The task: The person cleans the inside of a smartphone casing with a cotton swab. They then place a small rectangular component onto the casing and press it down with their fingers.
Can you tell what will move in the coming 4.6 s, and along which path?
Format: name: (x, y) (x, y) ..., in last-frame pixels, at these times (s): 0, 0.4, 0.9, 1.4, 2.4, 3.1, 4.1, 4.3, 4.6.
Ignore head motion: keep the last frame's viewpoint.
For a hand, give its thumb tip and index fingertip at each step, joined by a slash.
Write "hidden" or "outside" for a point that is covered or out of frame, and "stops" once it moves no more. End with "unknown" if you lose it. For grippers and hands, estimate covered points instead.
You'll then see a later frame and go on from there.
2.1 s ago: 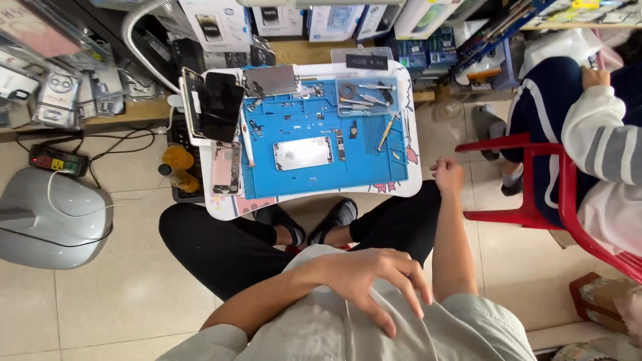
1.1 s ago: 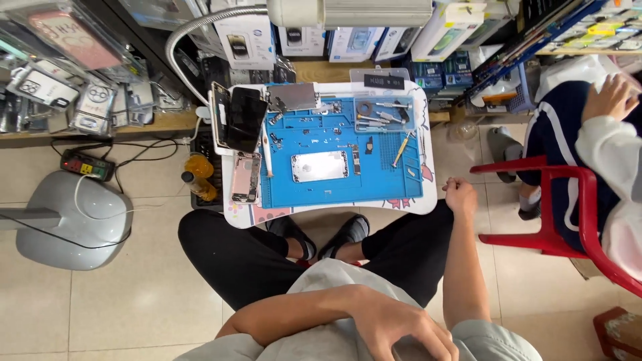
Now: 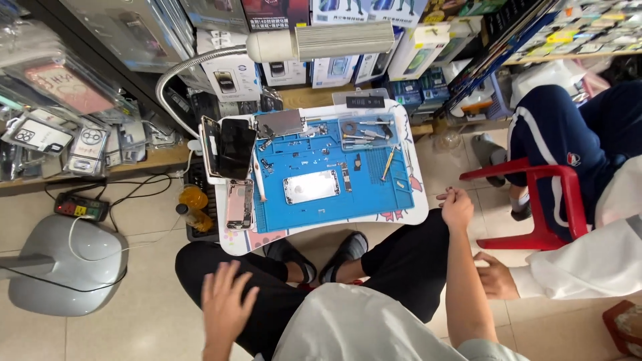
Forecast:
left hand: (255, 289)/(249, 273) (207, 239)/(200, 240) (204, 230)/(194, 239) (194, 238)/(187, 248) (171, 235)/(178, 239) (153, 233)/(175, 238) (169, 226)/(172, 234) (172, 225)/(174, 233) (175, 223)/(178, 231)

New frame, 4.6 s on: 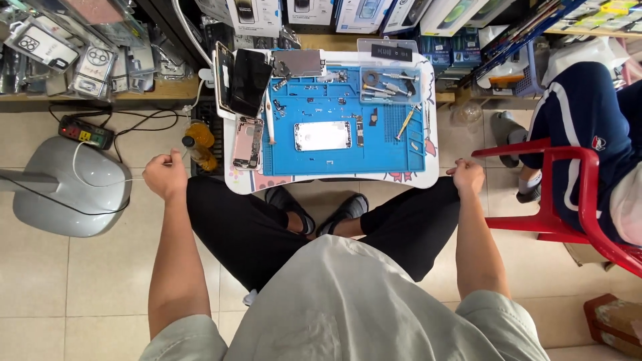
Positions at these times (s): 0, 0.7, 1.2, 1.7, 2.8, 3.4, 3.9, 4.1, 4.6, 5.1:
small thin dark blade tool: hidden hidden (454, 168) (401, 119) (361, 110) (350, 117) (337, 124) (342, 124) stops
left hand: (176, 151)/(178, 160) (181, 180)/(183, 187) (204, 165)/(203, 168) (318, 127)/(315, 126) (314, 132)/(311, 117) (322, 139)/(322, 118) (322, 136)/(320, 127) (323, 137)/(319, 125) (320, 128)/(316, 118) (328, 138)/(327, 125)
right hand: (459, 162)/(455, 164) (473, 175)/(471, 174) (459, 174)/(457, 170) (405, 121)/(403, 120) (367, 111)/(360, 106) (353, 117)/(351, 114) (341, 122)/(338, 121) (345, 124)/(343, 122) stops

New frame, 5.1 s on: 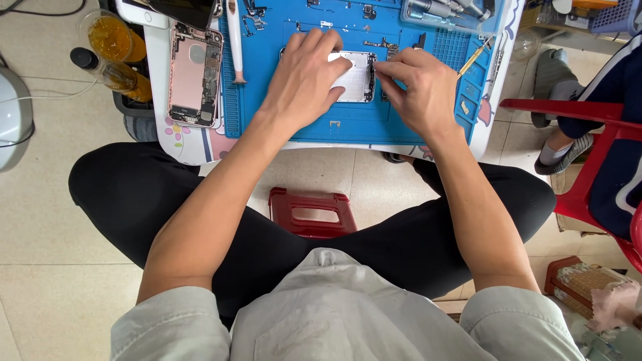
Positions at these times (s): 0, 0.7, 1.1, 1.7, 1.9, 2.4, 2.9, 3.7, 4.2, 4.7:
right hand: (378, 68)/(375, 66) (374, 68)/(370, 71) (370, 81)/(365, 76) (366, 76)/(365, 77) (367, 75)/(366, 77) (368, 73)/(367, 76) (368, 73)/(368, 75) (370, 71)/(368, 72) (368, 73)/(369, 76) (365, 67)/(372, 76)

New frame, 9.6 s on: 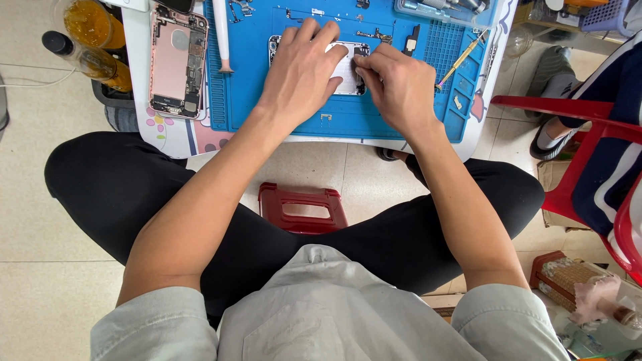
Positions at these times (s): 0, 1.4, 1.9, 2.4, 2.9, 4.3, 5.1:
right hand: (361, 63)/(359, 62) (361, 67)/(360, 72) (361, 67)/(358, 69) (362, 69)/(359, 73) (358, 69)/(361, 77) (364, 63)/(360, 67) (363, 62)/(359, 64)

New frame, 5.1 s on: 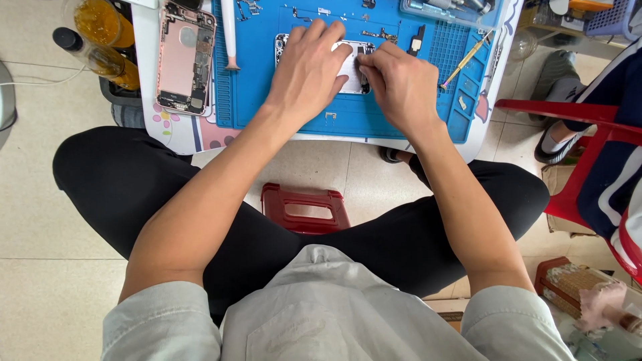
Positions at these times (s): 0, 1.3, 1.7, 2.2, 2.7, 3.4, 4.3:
small thin dark blade tool: (360, 53) (355, 51) (353, 53) (352, 52) (351, 52) (359, 59) (434, 107)
left hand: (344, 76)/(342, 53) (344, 77)/(335, 57) (345, 76)/(334, 57) (344, 77)/(334, 58) (345, 77)/(334, 58) (344, 77)/(335, 56) (348, 83)/(351, 42)
right hand: (367, 62)/(363, 63) (362, 61)/(359, 63) (360, 62)/(357, 65) (359, 60)/(357, 66) (358, 60)/(355, 67) (368, 55)/(363, 57) (444, 106)/(439, 106)

